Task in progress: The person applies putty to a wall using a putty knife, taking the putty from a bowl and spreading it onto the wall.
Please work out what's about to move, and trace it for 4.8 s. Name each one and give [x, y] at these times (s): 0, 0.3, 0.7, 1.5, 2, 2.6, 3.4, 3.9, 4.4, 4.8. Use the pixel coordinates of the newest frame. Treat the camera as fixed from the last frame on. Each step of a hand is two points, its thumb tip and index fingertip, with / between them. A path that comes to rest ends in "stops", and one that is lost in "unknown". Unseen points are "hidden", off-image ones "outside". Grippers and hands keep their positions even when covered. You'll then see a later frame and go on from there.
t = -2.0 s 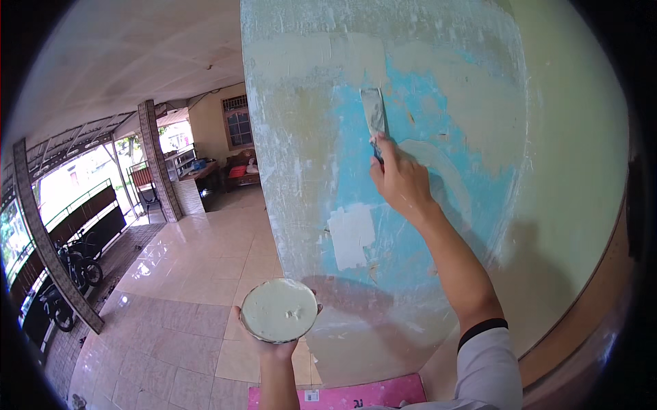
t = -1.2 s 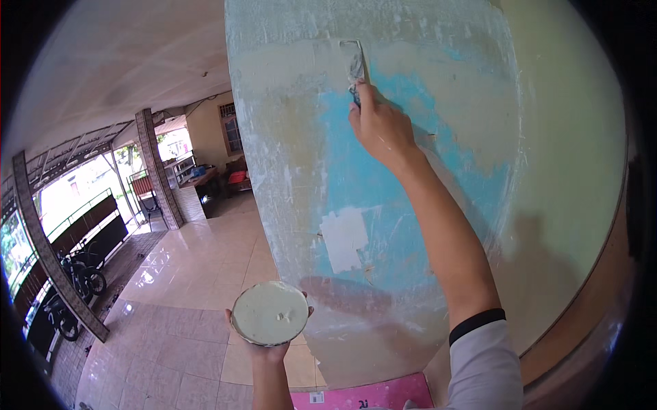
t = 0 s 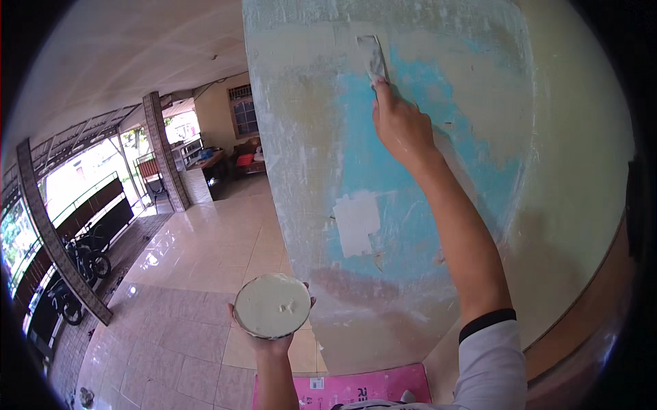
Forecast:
putty knife with black and red handle: [377, 74] [384, 94] [387, 118] [375, 69] [381, 64] [371, 69] [377, 125] [376, 119] [385, 113] [366, 85]
round bowl of pale green putty: [272, 305] [271, 306] [272, 306] [275, 307] [276, 306] [277, 307] [274, 313] [277, 313] [282, 308] [289, 305]
left hand: [226, 307]/[260, 278] [224, 305]/[261, 277] [226, 304]/[260, 277] [231, 306]/[264, 279] [234, 305]/[263, 279] [233, 305]/[266, 280] [229, 314]/[261, 288] [232, 312]/[267, 287] [234, 307]/[271, 279] [240, 305]/[277, 275]
right hand: [378, 107]/[383, 82] [380, 128]/[390, 101] [384, 151]/[393, 125] [376, 108]/[382, 84] [377, 104]/[384, 81] [369, 105]/[377, 83] [376, 154]/[380, 130] [375, 149]/[379, 127] [380, 146]/[387, 124] [369, 124]/[374, 99]

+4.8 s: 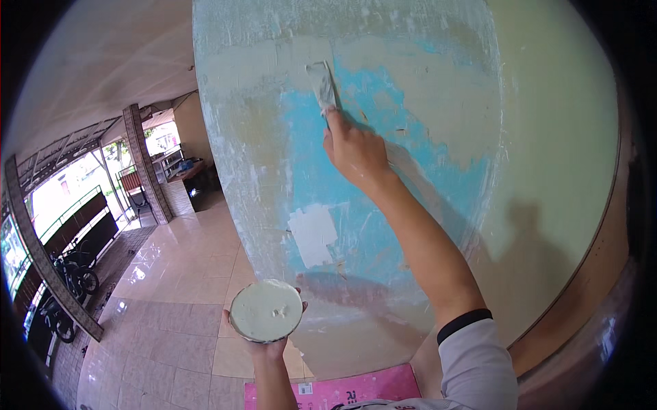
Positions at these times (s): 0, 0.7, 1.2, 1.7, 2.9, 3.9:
putty knife with black and red handle: [326, 100] [397, 259] [409, 311] [409, 298] [399, 319] [403, 312]
round bowl of pale green putty: [266, 311] [325, 319] [349, 330] stops
left hand: [221, 312]/[253, 283] [279, 315]/[319, 288] [301, 327]/[329, 305] [305, 327]/[339, 303] [300, 337]/[326, 315] [304, 334]/[329, 313]
right hand: [330, 139]/[334, 113] [422, 268]/[400, 263] [423, 316]/[416, 306] [420, 307]/[414, 297] [415, 321]/[406, 314] [415, 302]/[414, 311]

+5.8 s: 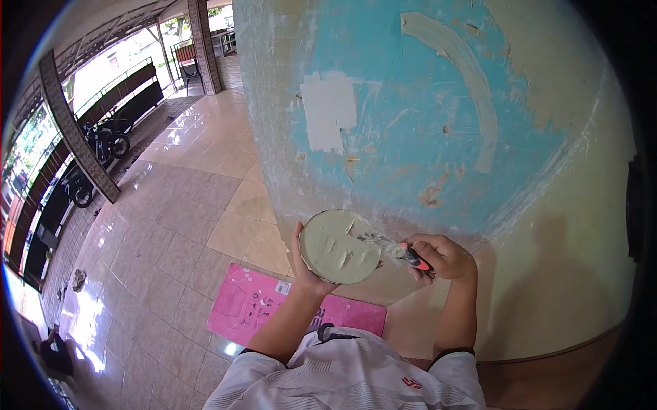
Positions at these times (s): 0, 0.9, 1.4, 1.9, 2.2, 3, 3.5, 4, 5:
putty knife with black and red handle: [397, 250] [453, 128] [466, 74] [470, 81] [469, 92] [462, 104] [456, 111] [446, 118] [448, 109]
round bowl of pale green putty: [340, 247] [326, 234] [306, 231] [304, 228] [304, 229] [304, 230] stops
left hand: [296, 224]/[336, 215] [283, 220]/[328, 204] [272, 223]/[304, 208] [272, 219]/[304, 206] [273, 218]/[307, 207] [273, 219]/[304, 208] [272, 221]/[302, 210] stops
right hand: [415, 242]/[399, 251] [442, 166]/[451, 132] [449, 100]/[469, 85] [453, 104]/[473, 89] [452, 113]/[471, 100] [448, 123]/[465, 110] [444, 129]/[458, 114] [435, 136]/[448, 123] [431, 129]/[444, 121]

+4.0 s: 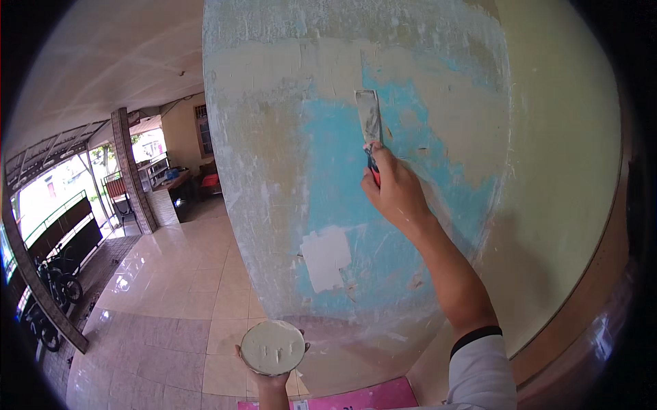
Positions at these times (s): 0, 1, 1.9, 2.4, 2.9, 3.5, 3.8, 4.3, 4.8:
putty knife with black and red handle: [372, 136] [369, 127] [351, 95] [348, 96] [348, 119] [363, 107] [368, 176] [352, 342] [384, 333]
round bowl of pale green putty: [273, 347] [274, 348] [268, 352] [264, 354] [263, 356] [264, 356] [268, 359] [290, 359] [311, 361]
left hand: [234, 347]/[263, 325] [234, 348]/[263, 326] [231, 352]/[260, 330] [225, 353]/[255, 332] [225, 355]/[251, 334] [226, 354]/[257, 334] [230, 355]/[257, 337] [248, 347]/[288, 333] [270, 348]/[311, 332]
right hand: [370, 164]/[376, 142] [362, 159]/[370, 142] [345, 131]/[354, 110] [341, 136]/[352, 116] [341, 159]/[350, 136] [353, 143]/[363, 123] [360, 209]/[371, 184] [373, 344]/[363, 337] [394, 342]/[389, 334]

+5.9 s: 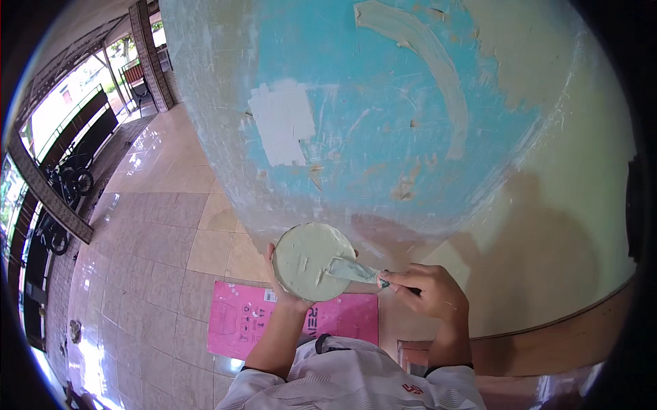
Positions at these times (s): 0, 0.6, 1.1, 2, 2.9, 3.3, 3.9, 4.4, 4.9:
putty knife with black and red handle: [376, 277] [383, 273] [383, 275] [383, 266] [380, 259] [398, 259] [385, 251] [395, 255] [366, 256]
round bowl of pale green putty: [313, 262] [315, 261] [315, 262] [317, 258] [323, 254] [319, 255] [324, 257] [318, 255] [297, 245]
left hand: [268, 246]/[306, 230] [273, 247]/[310, 231] [274, 248]/[312, 232] [275, 243]/[313, 227] [277, 237]/[315, 221] [274, 237]/[314, 223] [278, 238]/[317, 224] [273, 235]/[312, 221] [249, 225]/[290, 210]
right hand: [397, 287]/[383, 273] [405, 279]/[391, 269] [407, 280]/[392, 270] [406, 272]/[391, 262] [404, 259]/[390, 250] [419, 261]/[408, 252] [405, 251]/[393, 245] [416, 246]/[400, 247] [392, 263]/[380, 250]

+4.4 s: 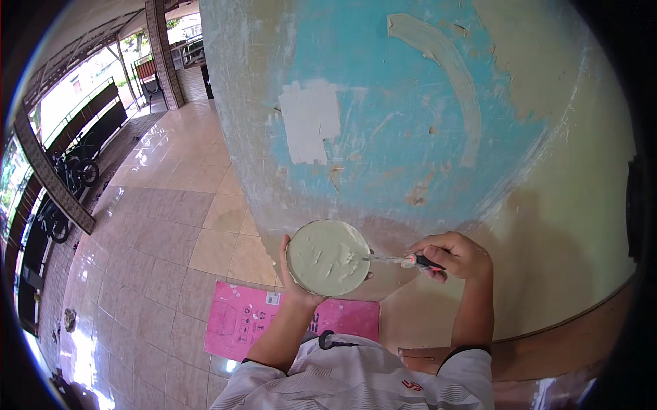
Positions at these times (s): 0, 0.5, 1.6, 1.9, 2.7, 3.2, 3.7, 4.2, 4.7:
putty knife with black and red handle: [403, 260] [378, 259] [334, 211] [375, 52] outside outside outside [439, 2] [433, 10]
round bowl of pale green putty: [328, 258] [309, 247] [293, 234] [290, 232] [267, 230] [269, 230] [276, 233] [277, 237] [278, 238]
left hand: [285, 237]/[325, 225] [263, 226]/[304, 214] [252, 211]/[297, 200] [249, 208]/[299, 197] [224, 214]/[271, 198] [229, 215]/[274, 198] [235, 217]/[283, 202] [236, 222]/[279, 205] [236, 224]/[280, 208]
right hand: [423, 252]/[408, 252] [401, 267]/[391, 253] [365, 224]/[350, 195] [397, 101]/[398, 57] [427, 21]/outside [435, 15]/outside [434, 22]/[449, 2] [429, 31]/[443, 10] [422, 38]/[436, 17]

